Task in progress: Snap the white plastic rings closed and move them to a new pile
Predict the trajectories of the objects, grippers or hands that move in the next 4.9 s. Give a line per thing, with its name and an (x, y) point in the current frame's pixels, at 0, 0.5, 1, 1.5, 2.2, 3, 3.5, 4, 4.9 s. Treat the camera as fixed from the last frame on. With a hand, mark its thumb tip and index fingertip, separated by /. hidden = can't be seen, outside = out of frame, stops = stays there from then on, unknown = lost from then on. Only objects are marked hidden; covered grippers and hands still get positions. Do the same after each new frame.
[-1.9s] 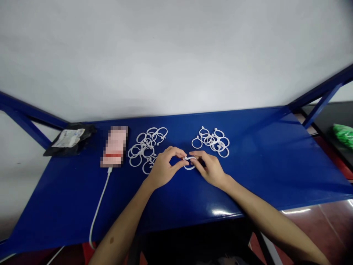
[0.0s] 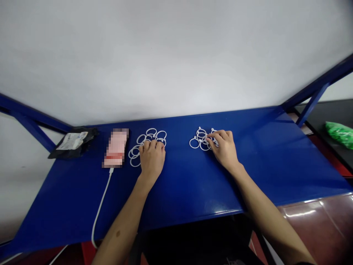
white plastic ring: (161, 143) (186, 151) (194, 158) (190, 165) (218, 139) hidden hidden hidden hidden
white plastic ring: (161, 135) (161, 135) (161, 135) (161, 135) (165, 141) (189, 160) (189, 166) (217, 139) hidden
white plastic ring: (151, 133) (151, 133) (151, 133) (151, 133) (151, 133) (151, 133) (151, 133) (151, 133) (167, 139)
left hand: (163, 147)/(163, 148) (183, 157)/(187, 158) (186, 157)/(184, 150) (181, 153)/(182, 151) (167, 148)/(168, 146) (182, 156)/(184, 152) (186, 158)/(186, 161) (161, 142)/(161, 137) (165, 143)/(166, 143)
right hand: (208, 139)/(207, 137) (194, 154)/(190, 145) (193, 152)/(192, 152) (189, 162)/(189, 164) (214, 135)/(212, 135) (194, 158)/(191, 152) (191, 164)/(188, 163) (215, 135)/(211, 134) (206, 142)/(203, 140)

